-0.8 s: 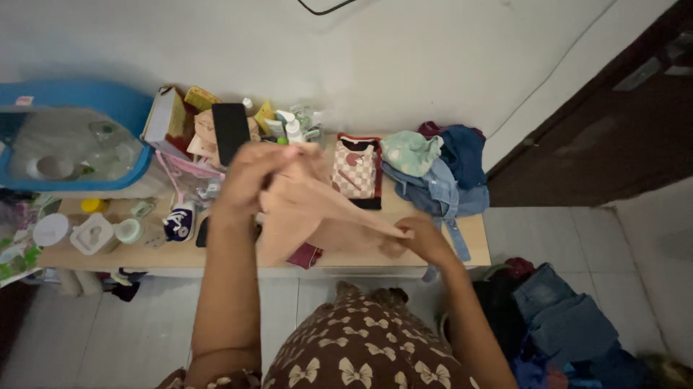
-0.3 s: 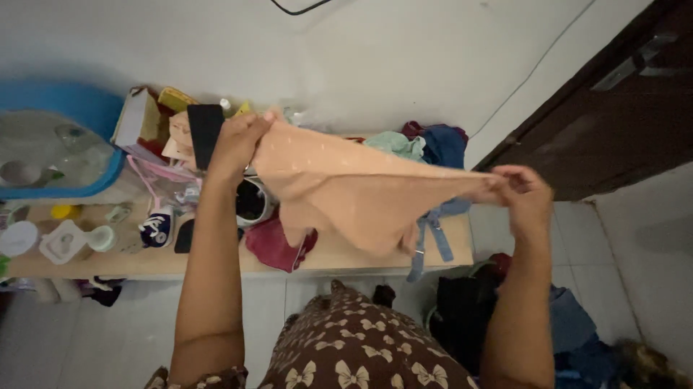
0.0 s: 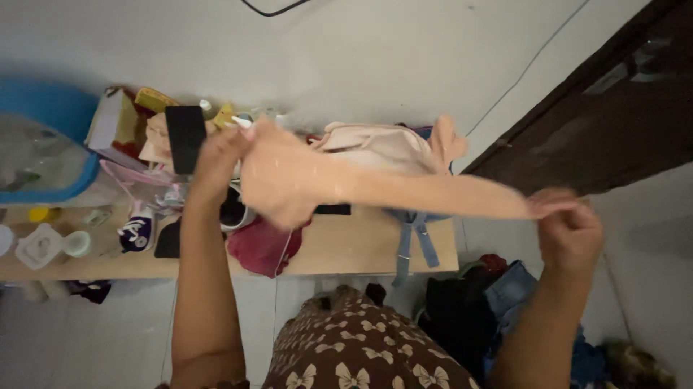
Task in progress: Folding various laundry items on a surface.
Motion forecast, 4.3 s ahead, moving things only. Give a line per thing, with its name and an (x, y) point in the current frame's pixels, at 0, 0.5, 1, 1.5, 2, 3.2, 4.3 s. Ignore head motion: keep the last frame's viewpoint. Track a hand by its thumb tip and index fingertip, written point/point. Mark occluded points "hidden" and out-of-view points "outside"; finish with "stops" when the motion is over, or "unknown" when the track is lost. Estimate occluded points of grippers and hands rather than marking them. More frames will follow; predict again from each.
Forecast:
peach garment: (363, 176) (371, 202) (367, 205) (368, 203) (378, 199) (385, 212) (368, 249)
left hand: (250, 137)/(258, 144) (299, 220)/(297, 220) (415, 218)/(409, 211) (402, 215)/(400, 216) (386, 206)/(388, 205) (323, 216)/(323, 213) (306, 250)/(305, 248)
right hand: (537, 210)/(538, 210) (434, 244)/(435, 244) (417, 222)/(411, 212) (412, 218)/(414, 216) (426, 208)/(423, 212) (467, 214)/(469, 216) (419, 254)/(432, 247)

